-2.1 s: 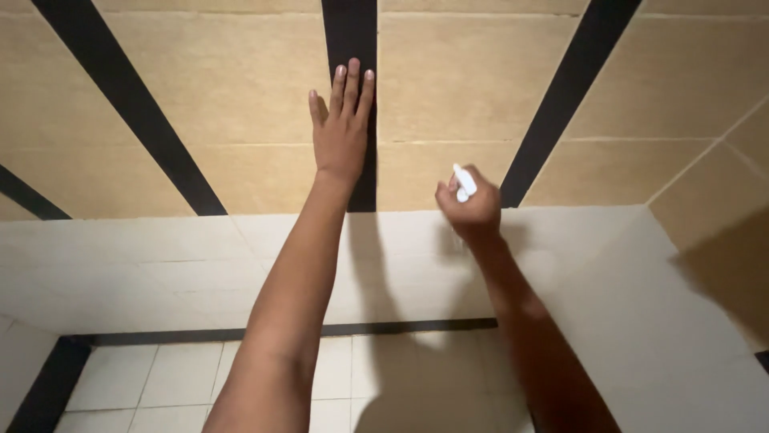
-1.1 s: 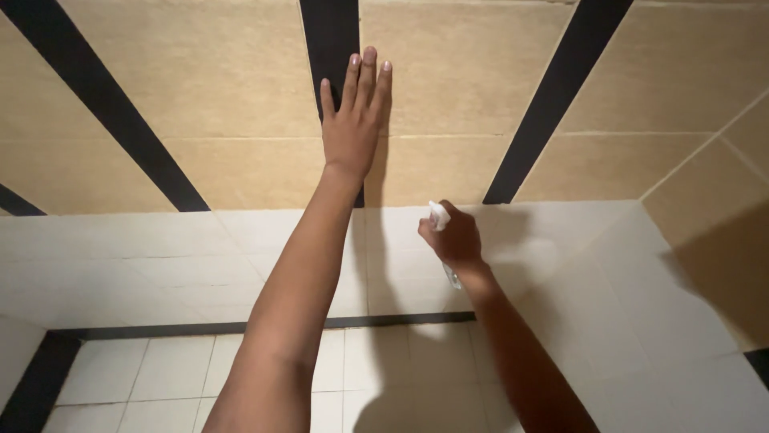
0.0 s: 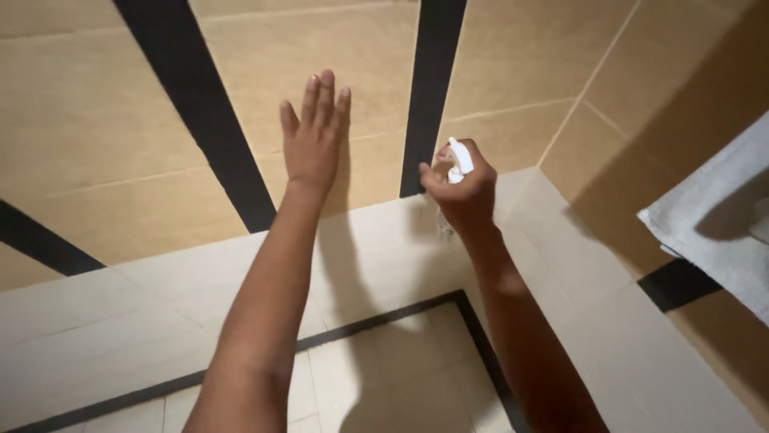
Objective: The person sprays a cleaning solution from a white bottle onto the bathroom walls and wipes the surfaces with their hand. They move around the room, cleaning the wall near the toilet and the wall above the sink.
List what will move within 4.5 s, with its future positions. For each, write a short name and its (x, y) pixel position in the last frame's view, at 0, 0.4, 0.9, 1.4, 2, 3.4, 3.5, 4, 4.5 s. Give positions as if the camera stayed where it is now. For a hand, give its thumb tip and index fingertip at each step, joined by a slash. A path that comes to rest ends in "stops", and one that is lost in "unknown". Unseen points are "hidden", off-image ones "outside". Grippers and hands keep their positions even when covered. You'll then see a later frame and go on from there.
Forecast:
clear spray bottle with white trigger head: (457, 172) (441, 230) (485, 161) (467, 184) (460, 206) (509, 197) (532, 177) (568, 168) (546, 173)
left hand: (327, 124)/(345, 87) (332, 121)/(354, 85) (359, 130)/(377, 98) (350, 128)/(373, 96) (352, 130)/(374, 97) (395, 121)/(420, 81) (392, 122)/(416, 81) (390, 119)/(406, 85) (391, 118)/(412, 81)
right hand: (425, 166)/(444, 162) (418, 223)/(430, 219) (453, 156)/(471, 153) (446, 173)/(456, 175) (440, 202)/(452, 201) (482, 192)/(500, 187) (505, 167)/(518, 169) (541, 157)/(559, 161) (522, 163)/(537, 166)

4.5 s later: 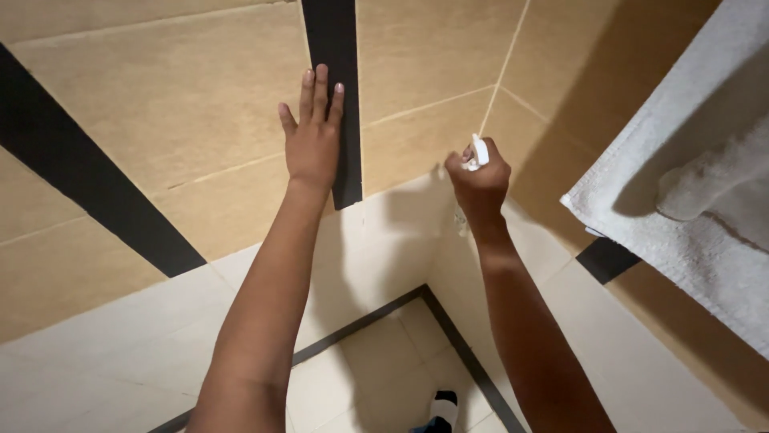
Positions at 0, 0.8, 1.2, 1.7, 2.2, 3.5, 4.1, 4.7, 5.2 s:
clear spray bottle with white trigger head: (476, 161) (419, 195) (457, 193) (348, 233) (186, 358) outside outside hidden hidden
left hand: (323, 124)/(338, 86) (323, 127)/(336, 91) (328, 141)/(336, 99) (265, 243)/(255, 200) (144, 414)/(103, 375) outside outside unknown
right hand: (454, 154)/(468, 156) (401, 191)/(413, 185) (437, 187)/(449, 189) (330, 231)/(339, 231) (155, 368)/(165, 351) outside outside unknown

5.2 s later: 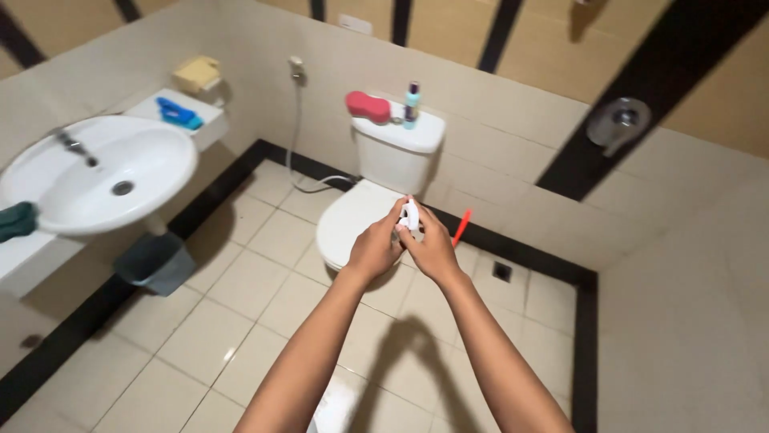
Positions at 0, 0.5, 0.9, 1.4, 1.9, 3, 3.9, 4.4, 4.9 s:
clear spray bottle with white trigger head: (407, 223) (287, 211) (204, 206) (95, 177) outside outside outside outside outside
left hand: (403, 239)/(405, 195) (282, 226)/(277, 184) (205, 218)/(192, 182) (105, 191)/(72, 152) outside outside outside outside outside
right hand: (399, 226)/(408, 196) (280, 227)/(282, 195) (197, 219)/(199, 187) (91, 188)/(84, 161) outside outside outside outside outside

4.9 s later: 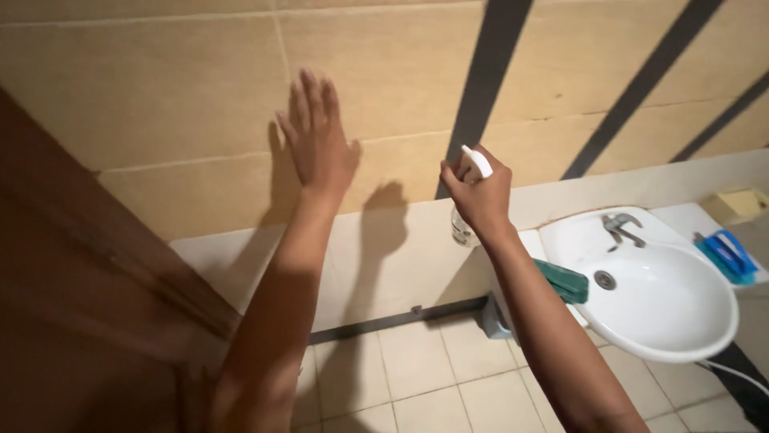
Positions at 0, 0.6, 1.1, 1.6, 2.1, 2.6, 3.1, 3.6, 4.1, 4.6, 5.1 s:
clear spray bottle with white trigger head: (470, 186) (440, 187) (413, 207) (408, 214) (412, 208) (399, 231) (393, 247) (390, 250) (409, 231) (426, 188) (430, 212)
left hand: (353, 141)/(337, 85) (447, 213)/(427, 168) (424, 208)/(410, 184) (417, 213)/(402, 195) (422, 209)/(412, 185) (426, 228)/(418, 204) (418, 242)/(414, 222) (413, 242)/(413, 229) (437, 226)/(433, 208) (462, 186)/(453, 165) (464, 208)/(459, 184)
right hand: (444, 164)/(460, 175) (424, 177)/(427, 162) (454, 199)/(471, 203) (436, 204)/(440, 208) (394, 247)/(430, 185) (435, 233)/(433, 209) (430, 247)/(432, 225) (435, 251)/(437, 230) (450, 232)/(453, 211) (470, 190)/(474, 168) (474, 207)/(481, 185)

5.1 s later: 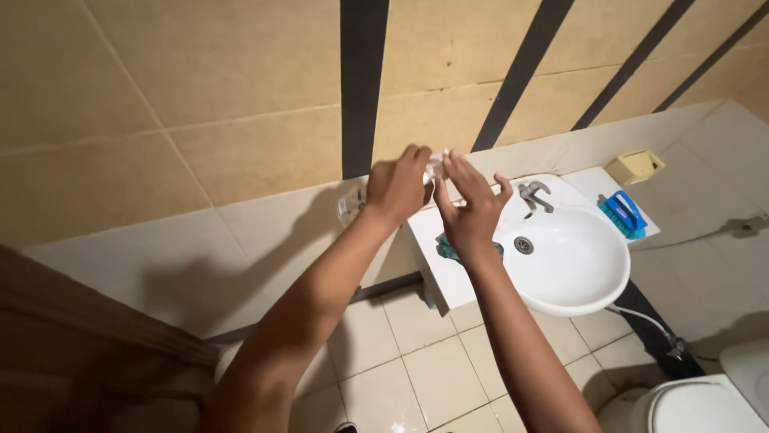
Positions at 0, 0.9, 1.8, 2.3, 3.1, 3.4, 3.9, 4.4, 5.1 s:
clear spray bottle with white trigger head: (394, 188) (402, 186) (447, 164) (456, 200) (509, 126) (496, 137) (475, 165) (481, 156) (548, 103)
left hand: (429, 183)/(424, 158) (434, 187)/(432, 163) (487, 160)/(484, 136) (487, 194)/(486, 172) (547, 122)/(544, 102) (528, 134)/(527, 116) (501, 164)/(499, 146) (507, 151)/(507, 135) (574, 88)/(577, 71)
right hand: (437, 182)/(444, 160) (449, 189)/(457, 169) (502, 168)/(514, 147) (505, 197)/(513, 179) (566, 130)/(580, 105) (551, 140)/(560, 120) (529, 168)/(534, 152) (536, 159)/(539, 143) (615, 101)/(621, 83)

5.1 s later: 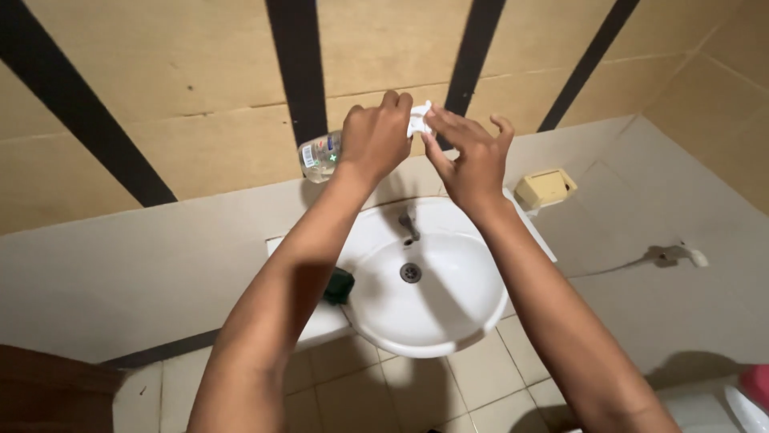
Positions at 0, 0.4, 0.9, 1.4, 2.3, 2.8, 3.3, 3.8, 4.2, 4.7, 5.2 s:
clear spray bottle with white trigger head: (369, 140) (404, 130) (430, 171) (446, 186) (524, 178) (481, 253) (426, 306) (350, 358) (359, 374) (425, 367) (452, 363)
left hand: (405, 124)/(401, 107) (435, 120)/(436, 107) (458, 165)/(458, 150) (478, 181)/(475, 167) (560, 174)/(561, 161) (511, 253)/(509, 240) (453, 304)/(445, 287) (378, 338)/(366, 324) (390, 354)/(377, 340) (457, 358)/(445, 342) (484, 362)/(474, 342)
right hand: (426, 137)/(428, 119) (462, 131)/(466, 114) (484, 172)/(487, 156) (500, 190)/(504, 174) (585, 188)/(593, 171) (533, 258)/(536, 243) (469, 305)/(470, 288) (394, 337)/(391, 316) (403, 354)/(399, 331) (471, 360)/(472, 338) (497, 360)/(499, 338)

